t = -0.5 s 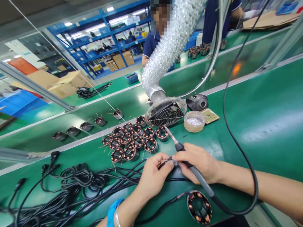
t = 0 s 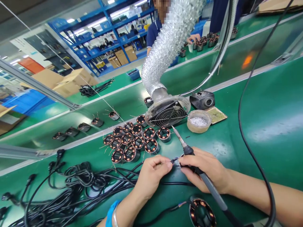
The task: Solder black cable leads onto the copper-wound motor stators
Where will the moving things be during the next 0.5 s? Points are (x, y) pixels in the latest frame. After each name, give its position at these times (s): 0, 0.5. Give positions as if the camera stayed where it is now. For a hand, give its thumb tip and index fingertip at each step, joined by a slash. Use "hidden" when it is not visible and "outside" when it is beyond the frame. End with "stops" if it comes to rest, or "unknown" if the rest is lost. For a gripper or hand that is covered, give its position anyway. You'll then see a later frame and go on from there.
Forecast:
soldering iron: (199, 169) (195, 163)
copper-wound stator 1: (193, 168) (186, 164)
right hand: (186, 167)/(180, 163) (183, 165)/(177, 156)

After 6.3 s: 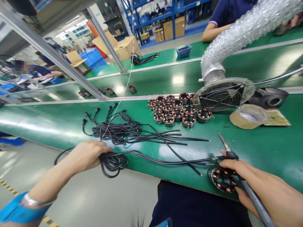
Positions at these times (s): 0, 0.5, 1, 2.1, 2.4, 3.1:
soldering iron: (242, 178) (220, 159) (171, 69) (199, 94) (222, 108) (283, 147)
copper-wound stator 1: (226, 165) (212, 151) (167, 74) (178, 75) stops
copper-wound stator 2: (223, 180) (213, 170) (172, 77) stops
coiled black cable bundle: (114, 161) (122, 84) (128, 30) (154, 70) stops
copper-wound stator 3: (159, 117) (159, 117) (159, 117) (159, 117) (159, 117) (175, 122)
copper-wound stator 4: (152, 103) (152, 103) (152, 103) (152, 103) (156, 103) (169, 109)
right hand: (233, 187)/(217, 168) (223, 163)/(204, 154) (166, 68)/(167, 62) (192, 90)/(190, 89) unknown

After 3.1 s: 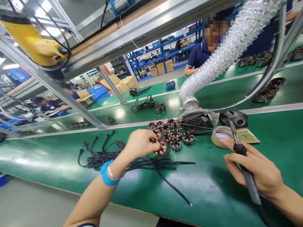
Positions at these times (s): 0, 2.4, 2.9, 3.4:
coiled black cable bundle: (145, 104) (128, 110) (125, 110) (125, 110)
copper-wound stator 3: (160, 148) hidden hidden (209, 174)
copper-wound stator 4: (156, 136) hidden hidden (206, 156)
left hand: (158, 144)/(155, 143) (134, 119)/(132, 117) (126, 119)/(124, 117) (131, 116)/(135, 122)

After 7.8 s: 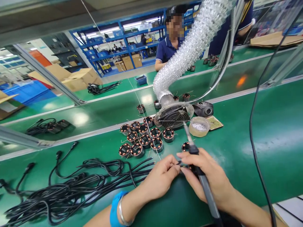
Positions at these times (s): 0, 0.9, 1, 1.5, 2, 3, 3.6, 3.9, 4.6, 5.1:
soldering iron: (200, 170) (199, 171) (198, 173) (234, 182) (231, 182) (228, 183) (223, 186) (221, 195) (225, 190) (200, 172)
thin solder wire: (133, 88) (129, 95) (130, 92) (132, 97) (131, 99) (133, 100) (133, 100) (133, 101) (133, 102) (134, 99)
right hand: (186, 168)/(181, 164) (189, 166)/(180, 165) (189, 166)/(179, 164) (218, 176)/(207, 166) (214, 175)/(207, 170) (213, 176)/(205, 169) (209, 179)/(201, 171) (209, 185)/(200, 177) (212, 184)/(203, 170) (189, 164)/(180, 163)

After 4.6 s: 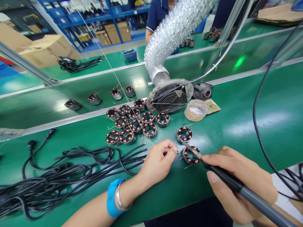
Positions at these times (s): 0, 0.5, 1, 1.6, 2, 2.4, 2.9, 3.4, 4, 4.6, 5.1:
soldering iron: (228, 180) (198, 159) (201, 157) (206, 157) (237, 171) (242, 168) (240, 176) (241, 182) (247, 171) (210, 164) (212, 164)
black power cable: (121, 164) (122, 163) (123, 162) (124, 162) stops
thin solder wire: (114, 74) (116, 68) (115, 68) (116, 65) (118, 67) (120, 67) (121, 69) (121, 69) (121, 69) (128, 66) (117, 66)
left hand: (177, 148)/(175, 156) (179, 150)/(176, 158) (183, 151)/(175, 158) (179, 151)/(174, 158) (180, 151)/(175, 158) (180, 152)/(175, 160) (181, 152)/(175, 161) (181, 152)/(176, 161) (182, 152)/(175, 161) (181, 154)/(177, 165) (187, 153)/(175, 162)
right hand: (211, 172)/(204, 159) (185, 150)/(176, 150) (187, 153)/(184, 151) (190, 152)/(189, 148) (215, 163)/(207, 148) (223, 163)/(216, 158) (221, 171)/(213, 165) (223, 177)/(215, 168) (223, 163)/(225, 148) (196, 157)/(187, 157) (191, 161)/(191, 155)

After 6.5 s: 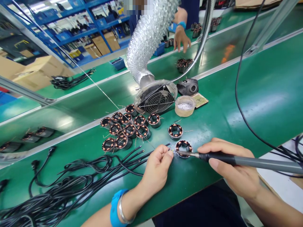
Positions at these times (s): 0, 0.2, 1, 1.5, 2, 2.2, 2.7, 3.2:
soldering iron: (227, 160) (227, 163) (230, 173) (216, 130) (194, 155) (193, 153) (187, 152) (188, 158)
thin solder wire: (95, 83) (95, 82) (94, 84) (91, 80) stops
left hand: (173, 150)/(168, 159) (174, 150)/(169, 159) (174, 151)/(170, 160) (174, 150)/(170, 160) (178, 153)/(173, 157) (172, 149)/(169, 156) (175, 153)/(175, 156) (177, 169)/(179, 164)
right hand: (209, 156)/(201, 154) (210, 160)/(201, 157) (216, 170)/(204, 162) (199, 124)/(195, 114) (183, 151)/(175, 148) (183, 151)/(176, 147) (179, 151)/(170, 145) (181, 152)/(172, 151)

